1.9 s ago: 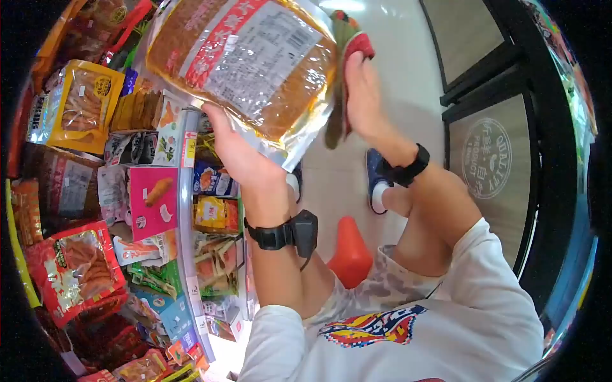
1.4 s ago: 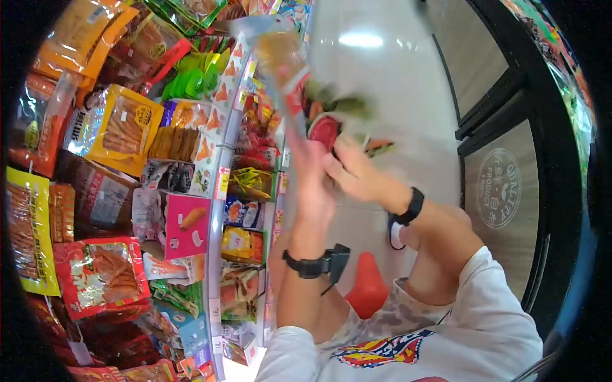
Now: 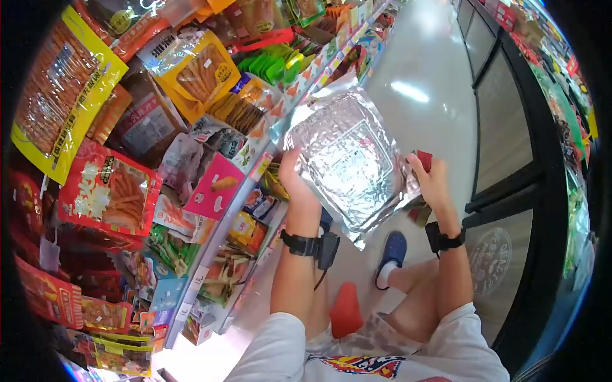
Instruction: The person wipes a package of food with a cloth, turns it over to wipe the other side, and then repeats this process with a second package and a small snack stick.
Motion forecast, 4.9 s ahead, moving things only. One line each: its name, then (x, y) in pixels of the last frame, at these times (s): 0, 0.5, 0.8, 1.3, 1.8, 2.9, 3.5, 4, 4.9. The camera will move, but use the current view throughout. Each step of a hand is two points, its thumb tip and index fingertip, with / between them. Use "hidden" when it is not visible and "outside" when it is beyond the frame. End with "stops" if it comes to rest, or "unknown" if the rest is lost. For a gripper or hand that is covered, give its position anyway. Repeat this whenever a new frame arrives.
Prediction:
large foil-backed snack package: (346, 162) (351, 172) (351, 165) (344, 167) (344, 140) (381, 207) (394, 180) (395, 178) (391, 185)
red, green and orange striped cloth: (421, 177) (408, 214) (417, 160) (405, 176) (355, 175) (393, 160) (417, 150) (427, 149) (408, 155)
left hand: (292, 146)/(302, 135) (322, 137)/(333, 128) (322, 138)/(330, 128) (320, 140)/(327, 131) (329, 145)/(340, 144) (384, 149)/(390, 129) (397, 159)/(395, 131) (382, 150)/(392, 133) (384, 143)/(398, 129)
right hand: (407, 158)/(413, 172) (420, 195)/(414, 185) (441, 155)/(432, 140) (424, 143)/(416, 138) (356, 183)/(353, 157) (392, 156)/(395, 138) (411, 146)/(415, 130) (426, 143)/(431, 129) (403, 150)/(406, 140)

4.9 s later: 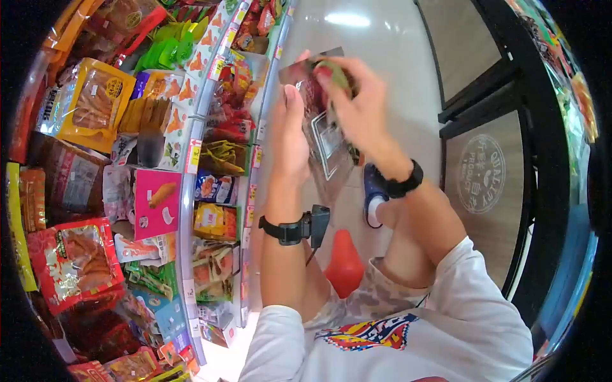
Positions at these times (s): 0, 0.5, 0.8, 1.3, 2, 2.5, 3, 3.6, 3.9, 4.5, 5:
large foil-backed snack package: (320, 129) (311, 82) (320, 113) (324, 114) (283, 100) (321, 126) (315, 124) (307, 117) (299, 112) (296, 124) (296, 132)
red, green and orange striped cloth: (337, 81) (318, 114) (362, 78) (359, 81) (297, 143) (323, 93) (352, 86) (351, 78) (339, 91) (368, 96) (379, 111)
left hand: (285, 79)/(308, 54) (276, 80)/(298, 52) (267, 82)/(296, 52) (275, 79)/(308, 52) (221, 98)/(237, 63) (266, 89)/(287, 54) (256, 88)/(281, 58) (232, 97)/(259, 69) (222, 100)/(254, 77) (205, 112)/(234, 89) (206, 110)/(235, 87)
right hand: (326, 77)/(327, 64) (312, 112)/(300, 91) (350, 53)/(353, 48) (345, 62)/(348, 49) (302, 146)/(279, 137) (330, 88)/(322, 71) (343, 71)/(342, 60) (345, 73)/(342, 65) (326, 105)/(321, 91) (358, 72)/(358, 64) (354, 97)/(354, 88)

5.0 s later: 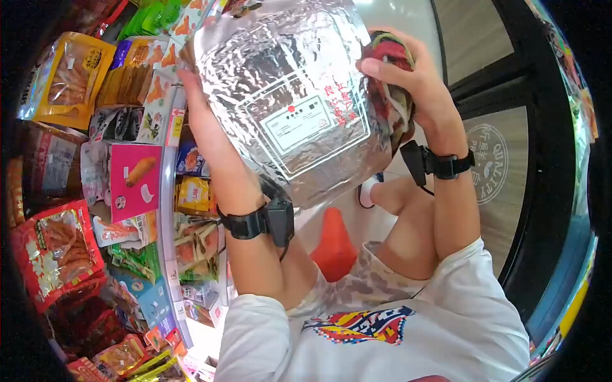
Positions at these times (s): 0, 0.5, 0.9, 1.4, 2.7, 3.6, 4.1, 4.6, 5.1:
large foil-backed snack package: (289, 98) (322, 76) (307, 66) (314, 32) (287, 59) (290, 63) (293, 62) (296, 62) (275, 33)
red, green and orange striped cloth: (392, 81) (408, 56) (378, 56) (313, 80) (377, 60) (375, 59) (373, 61) (354, 66) (292, 101)
left hand: (181, 71)/(219, 46) (292, 88)/(282, 43) (278, 53)/(277, 35) (259, 50)/(296, 37) (230, 58)/(235, 43) (232, 59)/(236, 44) (235, 58)/(237, 43) (254, 54)/(265, 39) (232, 62)/(260, 45)
right hand: (364, 60)/(363, 52) (392, 29)/(394, 32) (397, 26)/(397, 13) (309, 81)/(299, 57) (380, 33)/(387, 18) (377, 33)/(386, 18) (375, 33)/(383, 19) (354, 48)/(356, 28) (295, 103)/(279, 82)

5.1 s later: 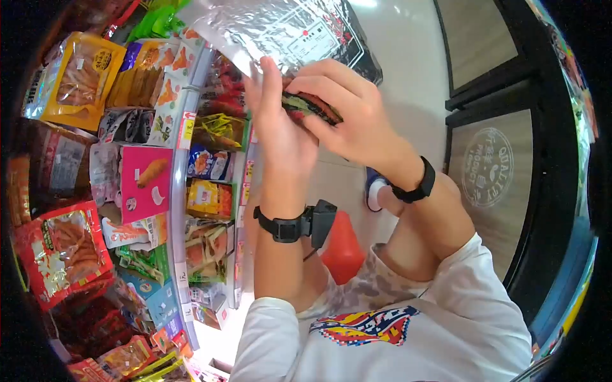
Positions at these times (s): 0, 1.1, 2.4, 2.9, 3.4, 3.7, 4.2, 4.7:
large foil-backed snack package: (292, 40) (276, 48) (264, 63) (257, 55) (250, 68) (238, 68) (229, 68) (223, 67)
red, green and orange striped cloth: (310, 107) (333, 89) (368, 97) (314, 125) (361, 82) (324, 113) (369, 69) (344, 94)
left hand: (250, 67)/(277, 51) (249, 59)/(263, 41) (212, 75)/(234, 51) (198, 91)/(225, 57) (193, 89)/(215, 62) (173, 107)/(196, 72) (169, 103)/(192, 67) (171, 104)/(199, 64)
right hand: (311, 109)/(297, 88) (331, 69)/(334, 52) (366, 57)/(370, 57) (306, 116)/(299, 102) (359, 56)/(363, 42) (316, 109)/(311, 92) (367, 45)/(375, 31) (342, 71)/(346, 56)

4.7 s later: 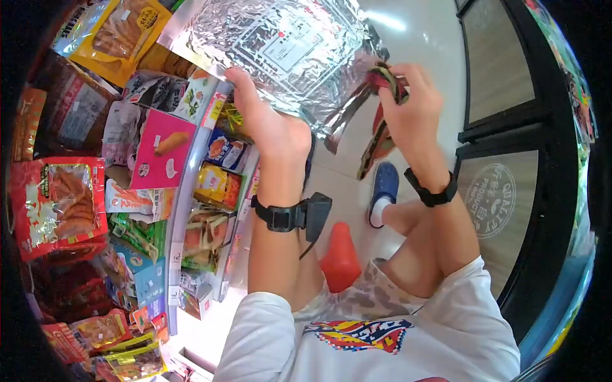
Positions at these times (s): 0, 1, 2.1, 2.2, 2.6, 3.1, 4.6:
large foil-backed snack package: (282, 53) (276, 36) (341, 32) (323, 26) (319, 43) (355, 95) (85, 114)
red, green and orange striped cloth: (384, 105) (354, 142) (374, 125) (378, 126) (376, 150) (365, 136) (354, 148)
left hand: (225, 73)/(257, 44) (290, 62)/(285, 37) (333, 79)/(312, 56) (333, 75)/(317, 58) (334, 81)/(321, 64) (327, 90)/(315, 59) (100, 161)/(90, 155)
right hand: (386, 84)/(393, 72) (345, 116)/(345, 66) (386, 81)/(384, 77) (384, 76)/(380, 74) (378, 88)/(384, 75) (367, 94)/(361, 81) (340, 114)/(336, 108)

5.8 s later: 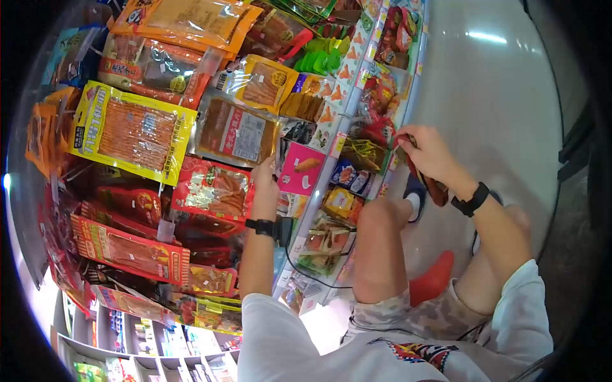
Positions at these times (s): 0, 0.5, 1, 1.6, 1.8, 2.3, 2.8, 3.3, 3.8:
red, green and orange striped cloth: (424, 172) (423, 139) (431, 132) (441, 151) (421, 82) (417, 132) (446, 138) (468, 99) (461, 151)
left hand: (272, 154)/(270, 153) (377, 266)/(387, 247) (363, 264)/(369, 249) (368, 265)/(375, 251) (366, 264)/(374, 251) (367, 262)/(376, 249) (356, 174)/(355, 167) (430, 151)/(433, 143) (435, 143)/(420, 132)
right hand: (402, 140)/(401, 136) (436, 106)/(432, 100) (446, 128)/(443, 129) (443, 101)/(438, 102) (453, 88)/(436, 86) (450, 96)/(423, 93) (455, 97)/(454, 98) (481, 81)/(476, 77) (478, 91)/(481, 94)

